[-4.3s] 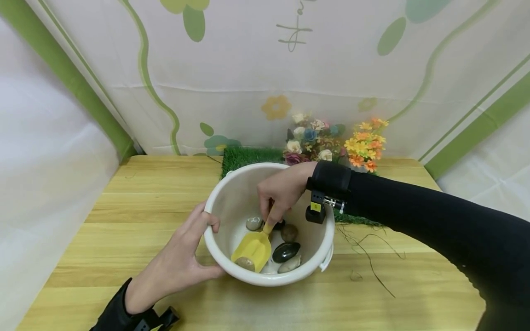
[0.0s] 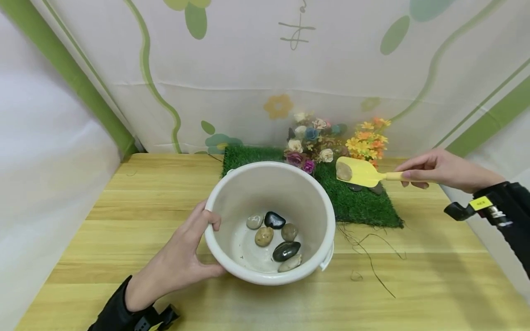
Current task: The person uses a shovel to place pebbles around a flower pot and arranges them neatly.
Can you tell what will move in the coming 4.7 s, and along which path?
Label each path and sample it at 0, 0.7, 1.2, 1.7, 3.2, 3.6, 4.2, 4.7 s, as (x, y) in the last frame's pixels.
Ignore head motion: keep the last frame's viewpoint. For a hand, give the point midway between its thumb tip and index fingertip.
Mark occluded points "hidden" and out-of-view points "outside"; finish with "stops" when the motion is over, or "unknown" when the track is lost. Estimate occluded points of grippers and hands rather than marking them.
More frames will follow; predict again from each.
yellow plastic shovel: (372, 175) (371, 191) (369, 190) (369, 190) (396, 190) (388, 178) (347, 169) (300, 189)
flat tan pebble: (344, 171) (346, 187) stops
right hand: (407, 176) (402, 193) (396, 191) (393, 191) (433, 189) (426, 180) (385, 165) (327, 181)

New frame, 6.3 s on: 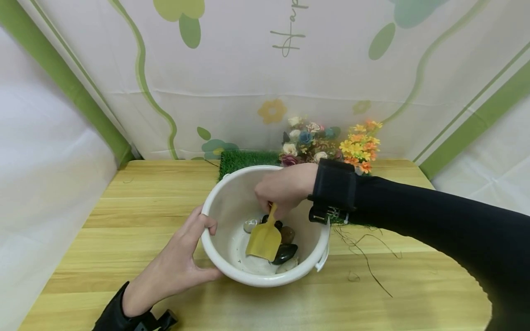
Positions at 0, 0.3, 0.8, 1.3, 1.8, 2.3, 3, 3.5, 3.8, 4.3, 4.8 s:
yellow plastic shovel: (268, 231) (268, 235) (269, 245) (267, 243) (264, 240) (265, 243) (268, 224) (274, 220) (277, 225) (278, 224) (273, 236)
large dark oval pebble: (284, 254) (284, 254) (284, 254) (284, 254) (284, 254) (284, 254) (284, 254) (284, 254) (279, 253) (277, 254) (264, 269)

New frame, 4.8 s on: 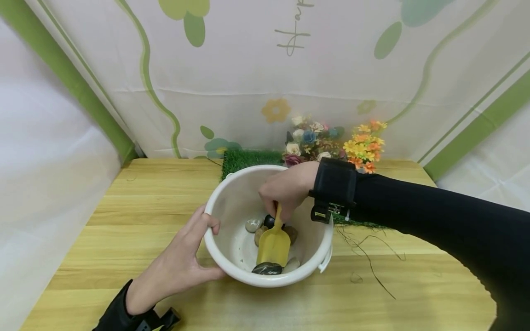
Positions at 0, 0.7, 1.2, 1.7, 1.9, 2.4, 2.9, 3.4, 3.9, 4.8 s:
yellow plastic shovel: (276, 236) (274, 239) (275, 239) (270, 239) (269, 240) (269, 238) (267, 246) (265, 243) (266, 239) (268, 234)
large dark oval pebble: (267, 269) (261, 272) (262, 271) (257, 271) (253, 271) (252, 269) (251, 267) (245, 269) (246, 267) (246, 263)
right hand: (285, 215) (284, 222) (286, 223) (278, 227) (279, 227) (278, 225) (277, 230) (274, 231) (276, 223) (282, 217)

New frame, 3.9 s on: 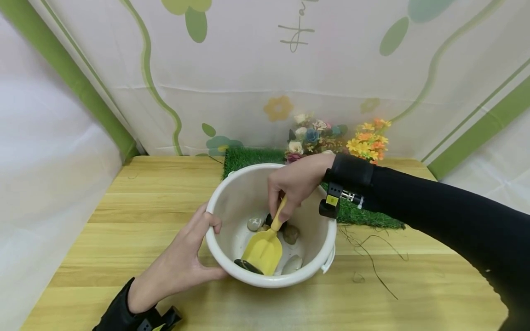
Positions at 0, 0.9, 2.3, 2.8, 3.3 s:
yellow plastic shovel: (268, 239) (271, 234) (271, 231) (272, 230) (274, 227)
large dark oval pebble: (248, 268) (248, 264) (246, 261) stops
right hand: (279, 223) (285, 216) (287, 212) (289, 210) (292, 208)

